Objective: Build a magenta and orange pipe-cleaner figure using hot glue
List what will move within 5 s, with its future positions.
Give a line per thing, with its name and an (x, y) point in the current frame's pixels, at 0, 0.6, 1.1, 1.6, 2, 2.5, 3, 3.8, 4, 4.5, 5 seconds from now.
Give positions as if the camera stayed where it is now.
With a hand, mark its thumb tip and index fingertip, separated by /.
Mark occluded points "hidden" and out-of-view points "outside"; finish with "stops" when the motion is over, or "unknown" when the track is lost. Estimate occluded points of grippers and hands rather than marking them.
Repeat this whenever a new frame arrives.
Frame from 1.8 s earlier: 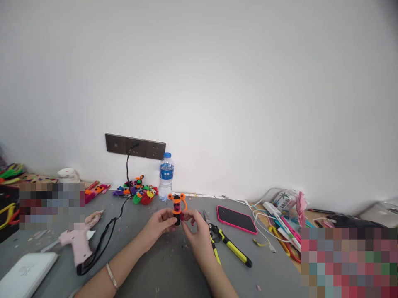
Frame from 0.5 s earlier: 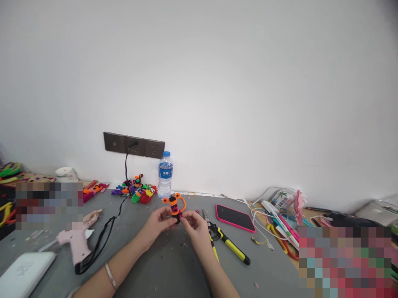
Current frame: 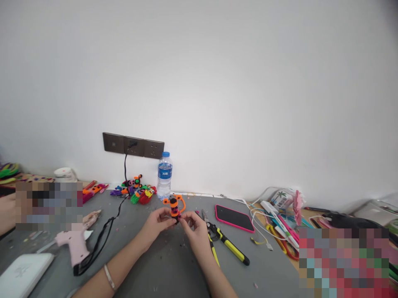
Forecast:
orange, magenta and black pipe-cleaner figure: (175, 209) (175, 208) (176, 209) (179, 206) (180, 206) (172, 199) (179, 205) (168, 197) (165, 196) (166, 196) (169, 198)
left hand: (177, 219)/(176, 215) (179, 220)/(173, 219) (178, 220)/(174, 219) (178, 220)/(177, 213) (178, 220)/(177, 216) (172, 211)/(171, 208) (178, 218)/(177, 214) (168, 208)/(166, 206) (166, 206)/(164, 205) (167, 207)/(165, 205) (171, 209)/(169, 206)
right hand: (182, 218)/(181, 219) (182, 218)/(181, 220) (181, 218)/(180, 221) (182, 216)/(182, 219) (181, 216)/(182, 219) (183, 215)/(185, 216) (183, 215)/(183, 219) (210, 204)/(210, 209) (222, 206)/(223, 205) (225, 207)/(227, 208) (184, 222)/(191, 235)

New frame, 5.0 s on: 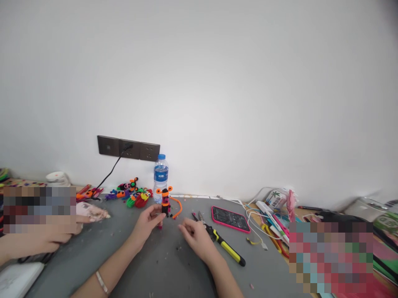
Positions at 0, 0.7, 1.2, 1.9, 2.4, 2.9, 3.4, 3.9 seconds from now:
orange, magenta and black pipe-cleaner figure: (165, 201) (165, 202) (168, 205) (169, 205) (179, 211) (188, 227) (168, 193) (156, 190)
pink hot glue gun: (86, 212) (86, 212) (86, 212) (87, 220) (82, 213) (103, 208) (144, 217) (175, 223)
left hand: (167, 212)/(165, 209) (166, 212)/(165, 208) (167, 216)/(164, 214) (168, 217)/(165, 215) (175, 226)/(172, 223) (179, 240)/(178, 233) (158, 207)/(154, 204) (153, 203)/(149, 199)
right hand: (180, 225)/(187, 237) (178, 229)/(183, 241) (117, 289)/(126, 296) (50, 233)/(70, 226) (70, 241)/(69, 226) (90, 234)/(106, 223) unknown

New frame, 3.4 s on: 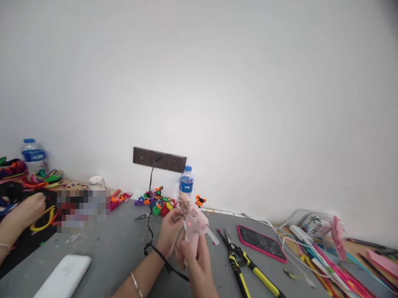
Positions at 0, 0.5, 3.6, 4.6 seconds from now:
orange, magenta and black pipe-cleaner figure: (197, 204) (184, 200) (202, 216) (192, 206)
pink hot glue gun: (180, 226) (208, 237) (146, 222) (113, 231)
left hand: (188, 218)/(184, 214) (182, 213)/(178, 208) (200, 228)/(196, 222) (191, 220)/(187, 214)

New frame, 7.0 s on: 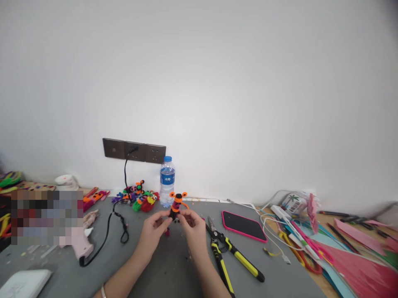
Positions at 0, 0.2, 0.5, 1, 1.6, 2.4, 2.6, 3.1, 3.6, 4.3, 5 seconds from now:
orange, magenta and black pipe-cleaner figure: (176, 206) (176, 206) (176, 206) (177, 206) (175, 205) (174, 202) (172, 203) (174, 205) (177, 206) (177, 206) (169, 200)
left hand: (172, 218)/(171, 213) (172, 218)/(171, 213) (173, 218)/(172, 213) (172, 219)/(172, 214) (171, 217)/(171, 212) (172, 215)/(172, 211) (172, 215)/(172, 211) (172, 217)/(172, 213) (174, 219)/(174, 216) (174, 218)/(173, 216) (168, 212)/(166, 202)
right hand: (179, 214)/(177, 214) (179, 214)/(178, 214) (179, 214)/(177, 214) (178, 214)/(177, 214) (178, 214)/(176, 213) (181, 216)/(175, 211) (179, 218)/(173, 212) (178, 218)/(174, 216) (179, 217)/(177, 220) (179, 216)/(180, 216) (172, 217)/(172, 206)

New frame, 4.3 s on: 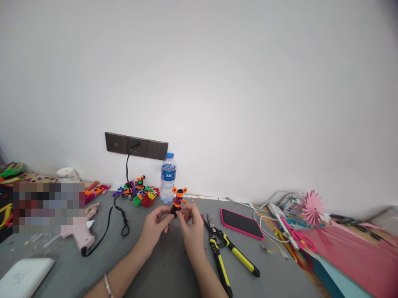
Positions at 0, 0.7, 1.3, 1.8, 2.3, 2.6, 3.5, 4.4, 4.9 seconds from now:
orange, magenta and black pipe-cleaner figure: (177, 202) (169, 196) stops
left hand: (174, 214)/(173, 211) (169, 208)/(167, 198) stops
right hand: (180, 212)/(180, 211) (173, 212)/(173, 202) (170, 215)/(172, 200) (171, 215)/(171, 200) (173, 213)/(172, 201) (175, 212)/(172, 201) (176, 212)/(173, 203) (174, 212)/(172, 202) (172, 214)/(171, 201)

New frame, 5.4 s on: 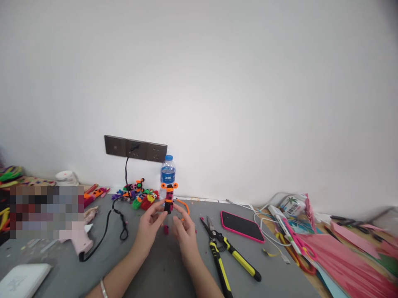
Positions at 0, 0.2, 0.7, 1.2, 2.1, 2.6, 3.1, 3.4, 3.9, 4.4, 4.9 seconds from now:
orange, magenta and black pipe-cleaner figure: (169, 198) (170, 199) (169, 198) (168, 198) (170, 198) (176, 203) (175, 203) (170, 198) stops
left hand: (167, 211)/(165, 200) (168, 211)/(161, 198) (169, 212)/(168, 209) (167, 211)/(166, 209) (169, 212)/(167, 206) (172, 216)/(170, 213) (173, 216)/(170, 212) (169, 211)/(168, 209) stops
right hand: (175, 215)/(172, 204) (182, 210)/(179, 203) (178, 213)/(172, 209) (173, 217)/(169, 209) (179, 216)/(172, 211) (175, 214)/(177, 216) (177, 213)/(176, 219) (180, 211)/(177, 217) (182, 212)/(178, 213) (183, 218)/(183, 220) (187, 221)/(188, 224)

